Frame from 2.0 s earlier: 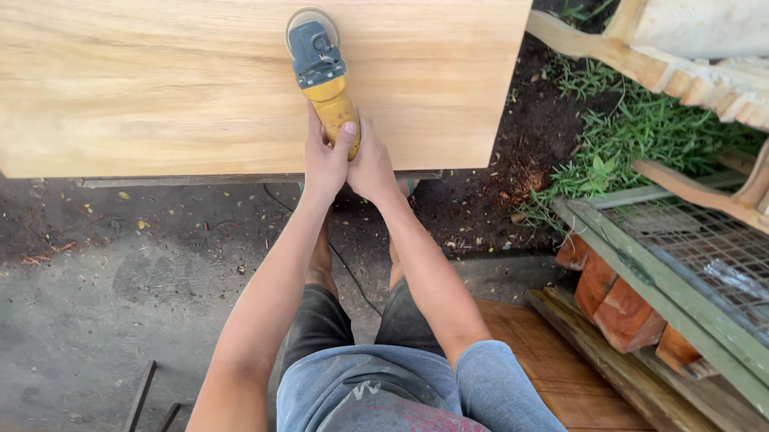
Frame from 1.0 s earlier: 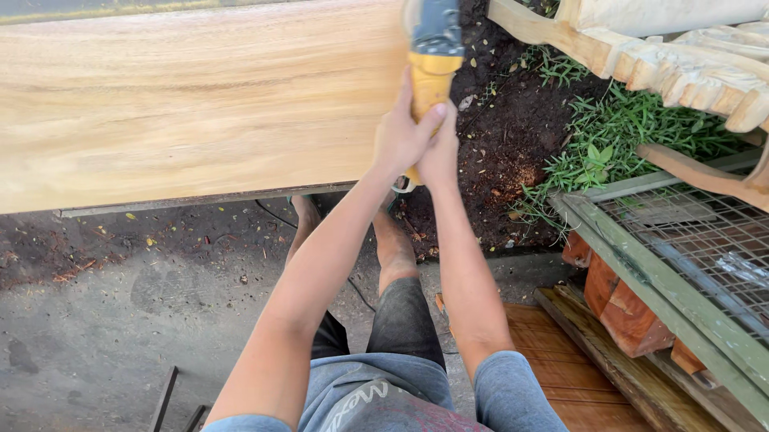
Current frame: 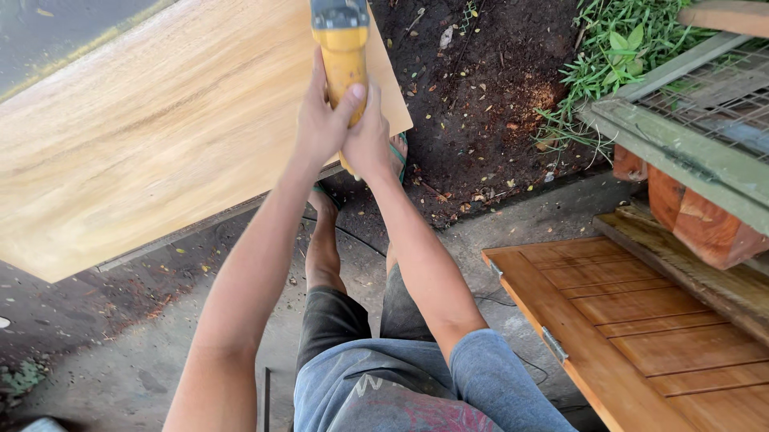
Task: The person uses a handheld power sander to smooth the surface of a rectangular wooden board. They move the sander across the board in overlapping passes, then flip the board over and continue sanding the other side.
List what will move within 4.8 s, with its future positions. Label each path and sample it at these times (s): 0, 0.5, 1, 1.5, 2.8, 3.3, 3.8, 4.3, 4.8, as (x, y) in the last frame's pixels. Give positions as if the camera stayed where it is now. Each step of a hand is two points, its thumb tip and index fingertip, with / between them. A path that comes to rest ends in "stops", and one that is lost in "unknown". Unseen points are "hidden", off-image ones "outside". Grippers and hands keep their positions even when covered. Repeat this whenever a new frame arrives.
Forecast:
yellow handheld power sander: (341, 50) (423, 182) (440, 195) (431, 202) (276, 276) (199, 317) (124, 322) (121, 332) (199, 315)
left hand: (359, 88)/(318, 42) (434, 212)/(398, 175) (445, 226)/(416, 189) (434, 239)/(402, 203) (286, 307)/(257, 284) (207, 335)/(190, 322) (133, 335)/(126, 322) (130, 342)/(121, 329) (212, 333)/(193, 318)
right hand: (333, 107)/(358, 80) (408, 217)/(434, 190) (421, 228)/(443, 205) (417, 234)/(428, 217) (296, 296)/(297, 273) (223, 330)/(217, 305) (150, 334)/(143, 312) (146, 342)/(136, 322) (223, 337)/(219, 309)

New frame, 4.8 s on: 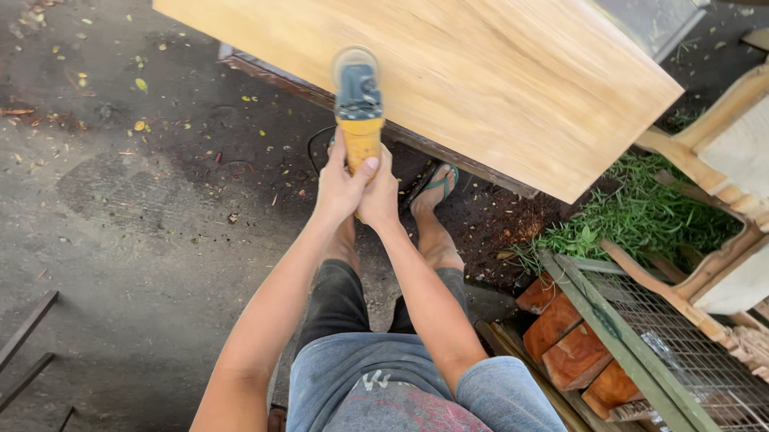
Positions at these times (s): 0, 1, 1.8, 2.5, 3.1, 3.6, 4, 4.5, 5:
yellow handheld power sander: (361, 128) (549, 182) (521, 146) outside (514, 85) (615, 141) (593, 120) (460, 40) outside
left hand: (374, 160)/(340, 122) (553, 209)/(535, 169) (527, 176)/(500, 136) (310, 11)/outside (521, 120)/(493, 78) (615, 167)/(600, 123) (594, 149)/(578, 101) (467, 74)/(428, 25) outside
right hand: (347, 171)/(376, 144) (524, 204)/(543, 191) (498, 175)/(512, 162) (299, 34)/(313, 10) (492, 124)/(518, 104) (584, 160)/(591, 156) (554, 145)/(564, 144) (429, 82)/(447, 69) outside

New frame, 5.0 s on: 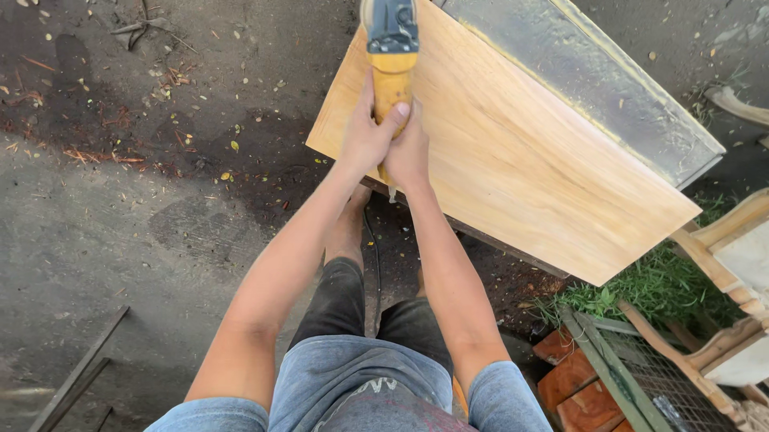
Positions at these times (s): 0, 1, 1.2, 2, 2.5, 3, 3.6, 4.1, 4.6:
yellow handheld power sander: (393, 70) (622, 210) (654, 237) (622, 313) (613, 317) (593, 331) (584, 333) (584, 329) (592, 354)
rectangular light wooden board: (493, 146) (493, 146) (493, 146) (493, 146) (493, 146) (493, 146) (493, 146) (496, 142) (530, 172)
left hand: (402, 108)/(367, 68) (619, 240)/(611, 194) (650, 263)/(645, 219) (570, 348)/(603, 319) (550, 340)/(587, 321) (519, 248)/(560, 229) (528, 159)/(558, 132) (564, 125)/(563, 73) (578, 168)/(572, 132)
right hand: (379, 114)/(402, 89) (588, 229)/(597, 225) (622, 250)/(629, 245) (595, 316)/(598, 310) (588, 319)/(590, 315) (571, 334)/(574, 330) (564, 335)/(567, 329) (563, 330)/(565, 323) (570, 354)/(571, 349)

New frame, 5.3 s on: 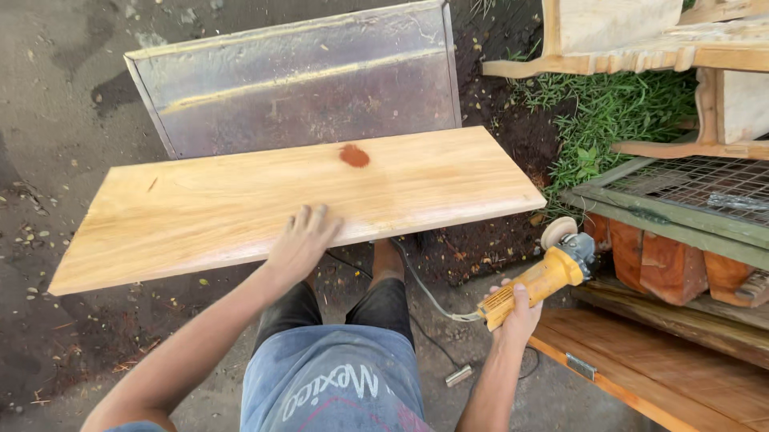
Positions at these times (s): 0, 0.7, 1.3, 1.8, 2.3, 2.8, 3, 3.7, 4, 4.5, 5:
yellow handheld power sander: (554, 271) (550, 247) (529, 232) (517, 221) (513, 218) (499, 201) (481, 191) (239, 233) (200, 269) (191, 299) (189, 303)
rectangular light wooden board: (306, 204) (290, 161) (294, 140) (281, 143) (279, 139) (281, 141) (310, 164) stops
left hand: (317, 245)/(332, 220) (285, 212)/(305, 178) (289, 201)/(312, 176) (293, 202)/(310, 182) (292, 208)/(308, 176) (293, 211)/(310, 173) (294, 201)/(312, 173) (292, 318)/(293, 283) (282, 327)/(272, 302) (205, 316)/(205, 302) (195, 313)/(197, 305)
right hand: (519, 289)/(530, 279) (519, 265)/(529, 255) (499, 250)/(509, 237) (492, 245)/(500, 234) (489, 241)/(496, 231) (476, 228)/(484, 217) (460, 223)/(466, 208) (241, 289)/(247, 274) (201, 330)/(204, 310) (209, 326)/(201, 305) (202, 326)/(196, 301)

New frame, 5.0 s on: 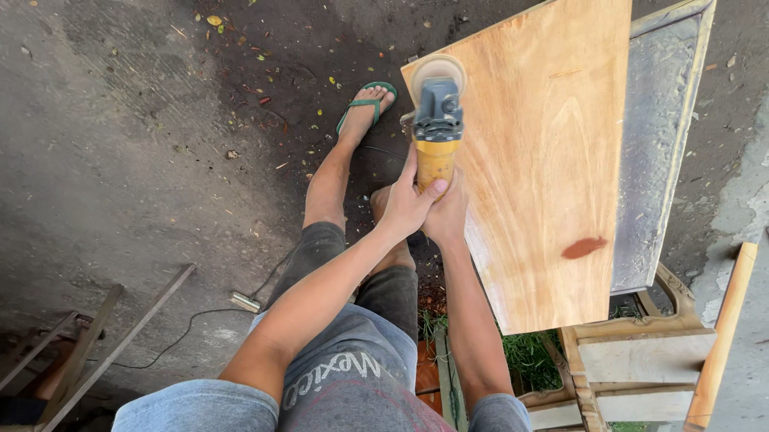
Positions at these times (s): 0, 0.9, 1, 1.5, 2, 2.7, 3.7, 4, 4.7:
yellow handheld power sander: (437, 150) (451, 134) (480, 130) (414, 149) (549, 106) (576, 104) (661, 77) (579, 71) (629, 3)
left hand: (444, 182)/(416, 140) (466, 169)/(435, 127) (485, 167)/(449, 122) (440, 181)/(413, 144) (557, 153)/(514, 96) (586, 151)/(539, 97) (674, 121)/(631, 44) (595, 113)/(555, 46) (631, 53)/outside
right hand: (414, 182)/(441, 158) (435, 171)/(457, 151) (453, 164)/(475, 146) (424, 181)/(441, 156) (522, 148)/(542, 131) (554, 152)/(580, 125) (611, 120)/(633, 101) (543, 116)/(568, 89) (562, 54)/(592, 49)

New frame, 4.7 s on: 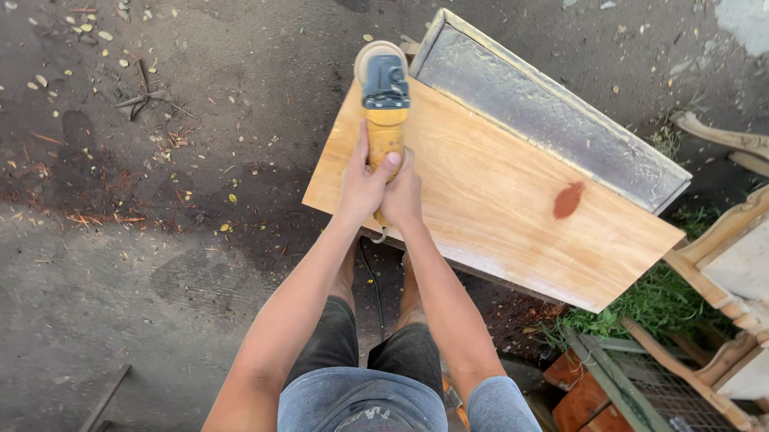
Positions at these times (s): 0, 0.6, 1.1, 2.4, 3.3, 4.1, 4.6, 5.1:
yellow handheld power sander: (386, 121) (381, 129) (504, 183) (531, 184) (563, 212) (394, 171) (449, 180) (488, 182)
left hand: (397, 151)/(364, 117) (395, 163)/(364, 131) (509, 213)/(481, 173) (534, 213)/(505, 178) (566, 240)/(540, 200) (412, 196)/(374, 168) (457, 209)/(423, 175) (490, 214)/(459, 179)
right hand: (366, 168)/(393, 148) (368, 173)/(395, 152) (475, 212)/(494, 205) (515, 215)/(531, 202) (533, 235)/(544, 223) (386, 207)/(406, 182) (431, 209)/(443, 194) (469, 210)/(485, 197)

